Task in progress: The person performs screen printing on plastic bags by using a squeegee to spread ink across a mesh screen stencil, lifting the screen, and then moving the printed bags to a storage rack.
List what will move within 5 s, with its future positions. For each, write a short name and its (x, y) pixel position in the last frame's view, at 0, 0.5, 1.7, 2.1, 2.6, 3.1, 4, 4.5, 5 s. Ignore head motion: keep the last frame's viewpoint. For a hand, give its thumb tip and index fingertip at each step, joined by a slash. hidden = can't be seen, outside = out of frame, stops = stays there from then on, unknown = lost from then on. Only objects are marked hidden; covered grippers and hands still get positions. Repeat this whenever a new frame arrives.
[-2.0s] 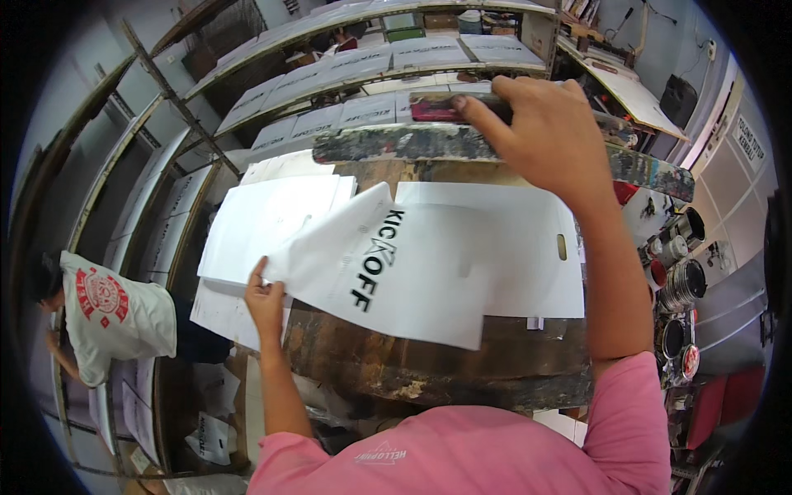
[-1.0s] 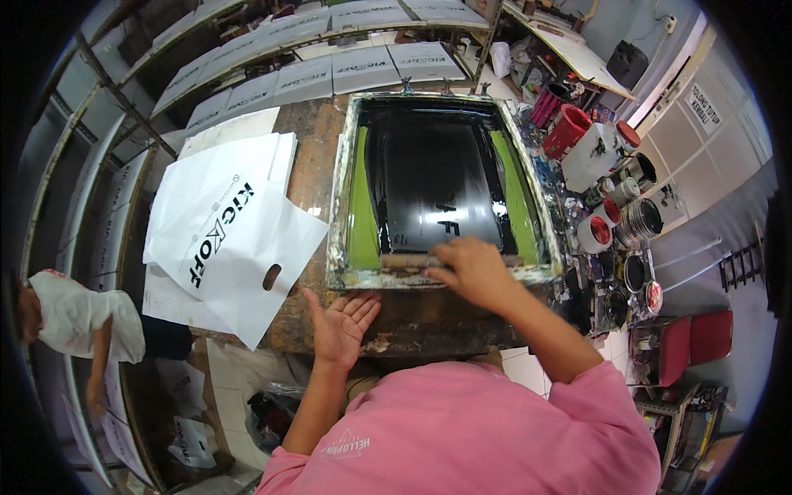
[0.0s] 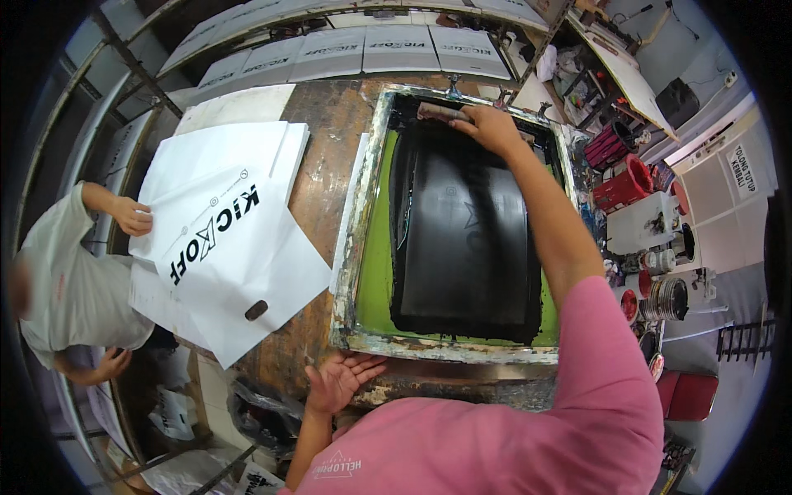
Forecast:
screen printing frame: (460, 223) (469, 228) (560, 139) (584, 138) (545, 145) (559, 144) (487, 247) (467, 224) (459, 222)
wooden squeegee: (474, 124) (474, 280) (598, 80) (608, 80) (595, 95) (600, 93) (488, 320) (467, 280) (471, 129)
white KICKOFF plastic bag: hidden hidden (471, 241) (463, 234) (271, 246) (234, 263) stops
left hand: (303, 368)/(362, 342) (305, 351)/(367, 334) (423, 304)/(372, 262) (341, 257)/(315, 224) (176, 284)/(157, 269) (456, 346)/(428, 283) (283, 347)/(351, 320) (305, 332)/(351, 336) (310, 361)/(358, 341)
right hand: (450, 127)/(463, 120) (443, 287)/(464, 269) (580, 74)/(596, 82) (618, 70)/(616, 103) (582, 88)/(595, 89) (601, 80)/(598, 107) (462, 332)/(476, 303) (448, 295)/(454, 274) (451, 133)/(466, 127)

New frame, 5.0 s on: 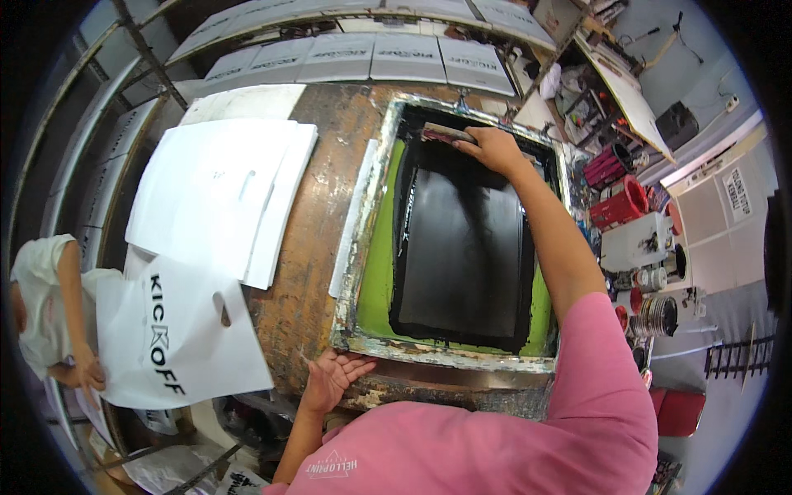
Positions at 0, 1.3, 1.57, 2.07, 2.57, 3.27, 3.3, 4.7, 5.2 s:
screen printing frame: (458, 233) (537, 221) (551, 183) (563, 177) (548, 162) (552, 155) (554, 155) (554, 162) (574, 185)
wooden squeegee: (474, 142) (576, 177) (590, 131) (596, 128) (586, 116) (591, 116) (593, 116) (593, 116) (596, 133)
white KICKOFF plastic bag: (479, 289) (479, 289) (478, 273) (490, 276) (277, 256) (214, 269) stops
left hand: (303, 362)/(350, 344) (392, 311)/(353, 263) (398, 314)/(352, 272) (362, 252)/(341, 218) (175, 288)/(157, 271) (306, 313)/(292, 299) (339, 319)/(330, 306) (271, 188)/(260, 165) (268, 180)/(265, 156)
right hand: (454, 145)/(469, 140) (558, 183)/(584, 165) (583, 138)/(596, 124) (587, 123)/(598, 119) (588, 118)/(598, 110) (581, 125)/(594, 102) (581, 126)/(593, 104) (583, 122)/(599, 107) (578, 124)/(590, 120)

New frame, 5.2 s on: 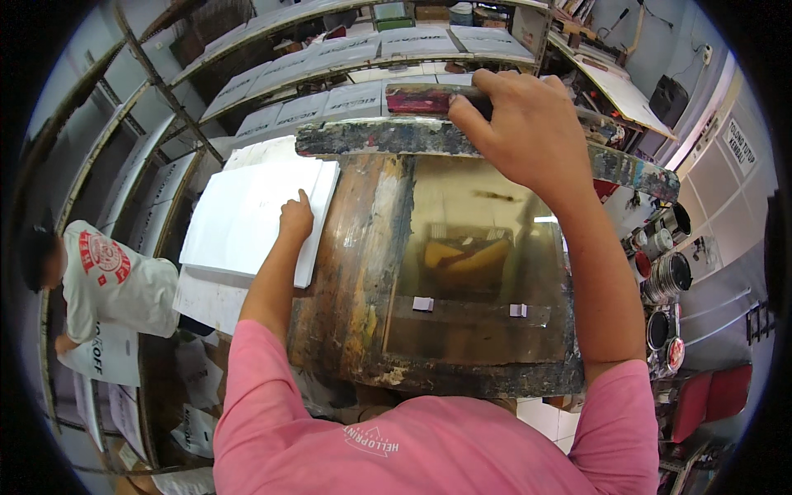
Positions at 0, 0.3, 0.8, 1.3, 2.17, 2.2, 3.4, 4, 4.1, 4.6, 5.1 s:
screen printing frame: (483, 140) (488, 148) (492, 149) (486, 144) (484, 138) (485, 138) (498, 156) (472, 145) (477, 149) (478, 149) (506, 144)
bunch of blank white plastic bags: (254, 220) (252, 219) (250, 217) (252, 218) (258, 215) (261, 213) (434, 235) (452, 232) (452, 234) (468, 239) (474, 238)
left hand: (303, 210)/(299, 191) (304, 211)/(301, 192) (294, 209)/(293, 210) (299, 201)/(290, 200) (317, 205)/(306, 193) (323, 205)/(312, 193) (535, 219)/(535, 211) (562, 226)/(561, 224) (556, 216)/(556, 211) (391, 218)/(367, 205) (393, 220)/(370, 218)
right hand: (458, 100)/(488, 98) (455, 106)/(485, 104) (457, 110)/(488, 106) (462, 106)/(490, 101) (455, 92)/(482, 82) (455, 91)/(482, 81) (448, 84)/(485, 113) (453, 88)/(482, 107) (458, 94)/(490, 108) (459, 89)/(495, 118) (452, 96)/(481, 105)

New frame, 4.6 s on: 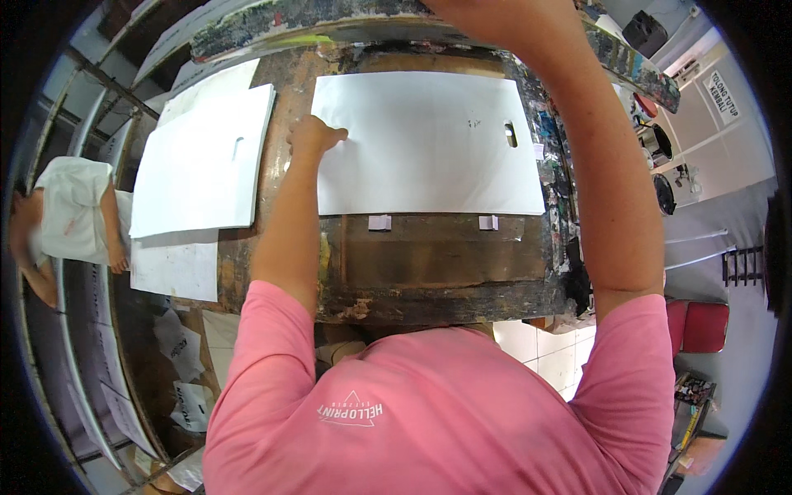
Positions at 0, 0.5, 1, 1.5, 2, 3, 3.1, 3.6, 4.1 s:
screen printing frame: (427, 22) (465, 17) (506, 39) (476, 33) (506, 31) (445, 34) (442, 33) (476, 20) (479, 40)
bunch of blank white plastic bags: (424, 144) (429, 143) (427, 136) (416, 138) (409, 152) (423, 150) (424, 150) (403, 161) (424, 139)
left hand: (337, 135)/(309, 126) (339, 137)/(314, 139) (313, 126)/(291, 109) (302, 130)/(283, 109) (326, 117)/(306, 114) (326, 116)/(306, 116) (327, 115)/(307, 116) (323, 119)/(304, 117) (320, 122)/(307, 99)
right hand: outside outside outside/(390, 6) (331, 14)/(346, 8) outside outside/(467, 5) outside outside (326, 16)/(339, 11)

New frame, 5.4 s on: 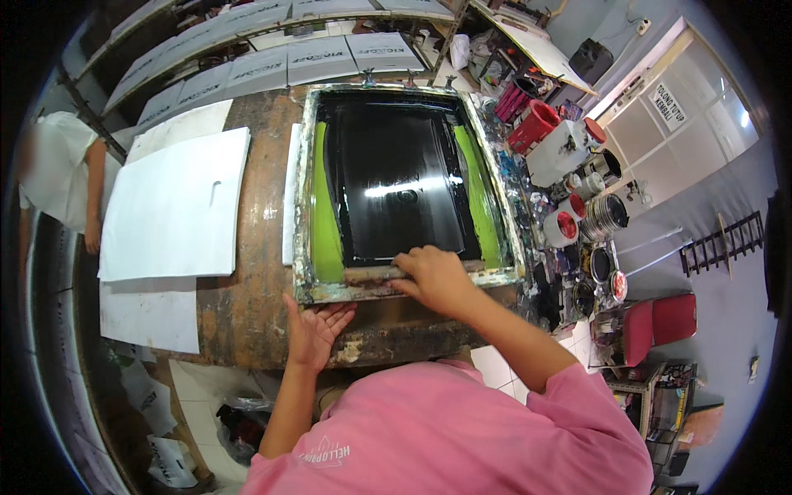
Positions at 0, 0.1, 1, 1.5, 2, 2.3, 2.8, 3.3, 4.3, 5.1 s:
screen printing frame: (402, 188) (400, 186) (391, 186) (405, 184) (449, 140) (434, 91) (459, 75) (440, 81) (398, 185) (398, 191)
wooden squeegee: (415, 272) (411, 277) (387, 107) (424, 246) (450, 97) (387, 45) (396, 20) (446, 40) (404, 145) (400, 167)
white KICKOFF plastic bag: hidden hidden hidden hidden (399, 198) (399, 198) (410, 182) (251, 216) (194, 221) (194, 221)
left hand: (279, 294)/(333, 289) (279, 298)/(334, 293) (274, 335)/(318, 319) (263, 321)/(324, 297) (357, 264)/(318, 207) (361, 284)/(314, 244) (347, 202)/(328, 179) (170, 276)/(147, 247) (282, 308)/(321, 292) (275, 319)/(320, 300)
right hand: (395, 286)/(401, 265) (396, 294)/(397, 271) (368, 113)/(380, 107) (402, 255)/(412, 237) (408, 91)/(439, 76) (418, 20)/(458, 62) (430, 4)/(477, 66) (413, 24)/(449, 31) (394, 153)/(389, 136) (377, 178)/(388, 166)

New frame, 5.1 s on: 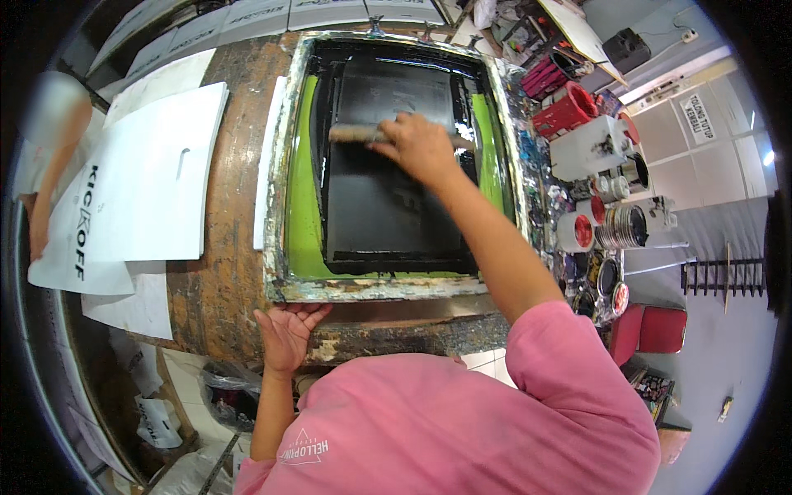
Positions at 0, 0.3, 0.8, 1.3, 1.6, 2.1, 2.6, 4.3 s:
screen printing frame: (396, 167) (403, 168) (414, 174) (455, 161) (488, 130) (425, 93) (213, 85) (406, 157)
wooden squeegee: (402, 136) (408, 237) (409, 262) (468, 158) (496, 65) hidden hidden (434, 204)
left hand: (247, 310)/(298, 285) (243, 302)/(301, 277) (241, 295)/(300, 278) (158, 330)/(242, 210) (340, 264)/(292, 219) (345, 268)/(291, 225) (350, 269)/(291, 225) (168, 308)/(267, 241)
right hand: (373, 147)/(388, 133) (379, 254)/(392, 234) (378, 276)/(395, 257) (405, 159)/(446, 141) (455, 17)/(492, 67) outside/(499, 54) outside/(486, 48) (400, 216)/(426, 156)

